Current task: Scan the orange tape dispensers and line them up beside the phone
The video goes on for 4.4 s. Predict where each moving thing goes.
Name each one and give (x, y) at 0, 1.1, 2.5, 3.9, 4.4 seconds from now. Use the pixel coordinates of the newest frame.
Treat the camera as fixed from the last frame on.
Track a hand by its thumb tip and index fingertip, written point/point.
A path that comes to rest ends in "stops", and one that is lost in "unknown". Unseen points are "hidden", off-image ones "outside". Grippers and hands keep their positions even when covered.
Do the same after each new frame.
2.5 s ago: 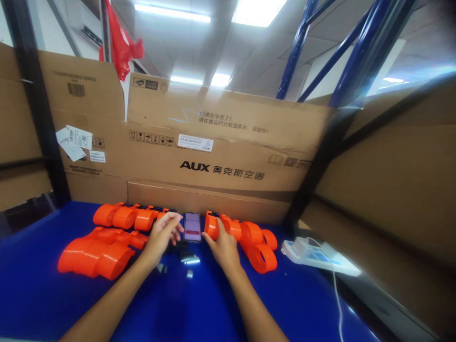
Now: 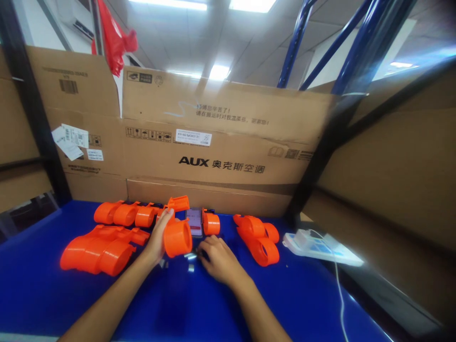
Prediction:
orange tape dispenser: (177, 233) (180, 235) (184, 254) (189, 261) (188, 266)
silver metal blade: (191, 256) hidden (209, 230) (213, 223) (213, 227)
left hand: (173, 211)/(174, 215) (176, 213)/(176, 216) (186, 221)/(187, 234) (190, 222)/(196, 228) (193, 225)/(197, 228)
right hand: (202, 254)/(199, 253) (203, 250)/(201, 252) (216, 228)/(218, 219) (219, 227)/(218, 225) (221, 227)/(217, 225)

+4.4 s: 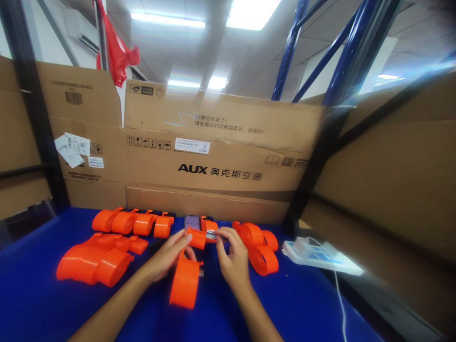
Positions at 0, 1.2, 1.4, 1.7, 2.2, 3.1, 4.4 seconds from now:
orange tape dispenser: (186, 276) (186, 278) (192, 281) (189, 270) (189, 276) (178, 256) (197, 281)
silver metal blade: (211, 235) (210, 235) (209, 234) (210, 230) (200, 230) hidden (200, 231)
left hand: (191, 233)/(195, 236) (192, 235)/(196, 240) (193, 237)/(199, 238) (188, 229)/(194, 233) (191, 234)/(196, 236) (176, 217)/(181, 235) (200, 242)/(201, 235)
right hand: (219, 235)/(215, 233) (216, 236)/(217, 234) (213, 237)/(214, 232) (221, 232)/(219, 227) (212, 239)/(208, 235) (197, 261)/(193, 256) (210, 241)/(207, 230)

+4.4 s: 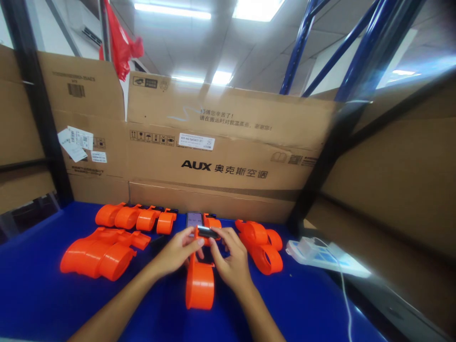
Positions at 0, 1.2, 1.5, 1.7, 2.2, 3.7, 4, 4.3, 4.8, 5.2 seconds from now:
orange tape dispenser: (200, 278) (185, 272) (185, 269) (185, 270) (187, 275) (187, 278) (188, 281) (188, 282) (190, 292) (200, 291)
silver metal blade: (204, 228) (189, 223) (188, 221) (189, 223) (193, 230) (194, 231) (196, 232) (196, 230) hidden hidden
black plastic blade cover: (206, 233) (189, 228) (188, 226) (188, 228) (192, 234) (194, 235) (195, 235) (196, 235) (196, 240) hidden
small blue plastic piece: hidden hidden hidden (219, 247) (217, 236) (204, 243) (204, 245) (203, 248) hidden hidden
left hand: (204, 240)/(204, 232) (196, 235)/(190, 234) (194, 233)/(189, 232) (195, 234)/(189, 233) (200, 238)/(195, 234) (200, 239)/(198, 234) (201, 240)/(200, 235) (203, 245)/(199, 237) (205, 258)/(207, 230) (205, 244)/(207, 232)
right hand: (214, 239)/(211, 227) (222, 249)/(225, 238) (221, 247)/(225, 237) (220, 247)/(223, 240) (217, 235)/(218, 233) (208, 246)/(209, 249) (208, 246)/(209, 250) (208, 248)/(209, 253) (212, 236)/(204, 229) (208, 236)/(213, 236)

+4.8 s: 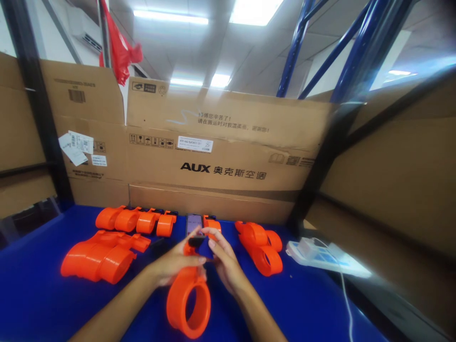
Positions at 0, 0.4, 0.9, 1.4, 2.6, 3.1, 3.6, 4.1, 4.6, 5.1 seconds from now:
orange tape dispenser: (189, 294) (200, 293) (191, 262) (185, 250) (171, 241) (193, 263) (196, 261) (198, 265) (202, 238) (203, 240)
blue plastic side plate: hidden hidden hidden hidden hidden (215, 233) (204, 234) (208, 233) (217, 236) (215, 237)
left hand: (204, 260)/(206, 232) (203, 246)/(206, 233) (184, 220)/(194, 220) (174, 212)/(183, 212) (157, 205)/(172, 203) (177, 219)/(196, 222) (184, 222)/(198, 224) (188, 227)/(194, 222) (194, 237)/(189, 218) (195, 241)/(191, 218)
right hand: (210, 238)/(203, 231) (207, 238)/(212, 238) (215, 234)/(211, 235) (200, 268)/(190, 262) (178, 278)/(170, 269) (218, 234)/(221, 231) (208, 240)/(202, 225) (210, 241)/(208, 222) (215, 243)/(217, 222) (213, 244)/(215, 223)

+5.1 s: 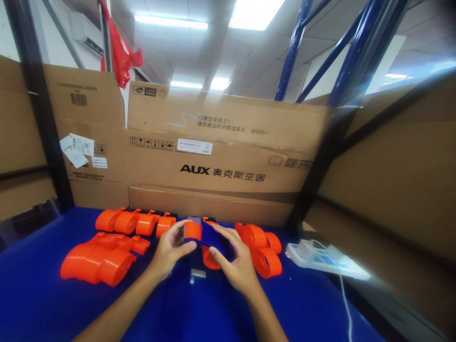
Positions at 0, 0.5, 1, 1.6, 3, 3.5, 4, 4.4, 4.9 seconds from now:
orange tape dispenser: (202, 241) (199, 235) (204, 231) (209, 240) (227, 224) (236, 232) (232, 233) stops
black plastic blade cover: hidden hidden hidden (223, 211) (218, 197) hidden hidden hidden hidden
blue plastic side plate: (214, 238) (210, 243) (204, 246) (226, 226) (222, 209) hidden hidden hidden hidden
left hand: (195, 243)/(191, 220) (198, 252)/(196, 231) (194, 239)/(190, 232) (207, 267)/(204, 228) (202, 252)/(203, 224) (202, 252)/(207, 235) (201, 253)/(206, 243) stops
right hand: (213, 246)/(214, 225) (208, 255)/(213, 231) (205, 255)/(207, 234) (228, 236)/(214, 241) (227, 232)/(229, 221) (236, 227)/(236, 229) (262, 231)/(265, 222) (254, 233)/(263, 228) (262, 230)/(268, 228)

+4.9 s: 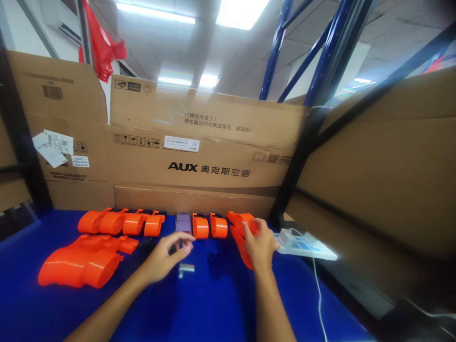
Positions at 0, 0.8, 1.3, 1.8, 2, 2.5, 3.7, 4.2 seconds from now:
orange tape dispenser: (244, 224) (212, 218) (173, 240) (173, 244) (173, 245) (171, 249) (179, 268) (179, 268)
silver metal blade: (187, 268) (187, 268) (187, 268) (188, 265) (188, 264) (191, 243) (206, 224) (202, 228)
left hand: (189, 246)/(194, 238) (185, 236)/(187, 220) (167, 221)/(171, 219) unknown
right hand: (246, 221)/(252, 219) (221, 229)/(233, 230) (196, 249)/(194, 251) (191, 265)/(190, 265) (190, 261)/(191, 265) (196, 242)/(192, 241) (212, 226)/(211, 225) (206, 229)/(203, 231)

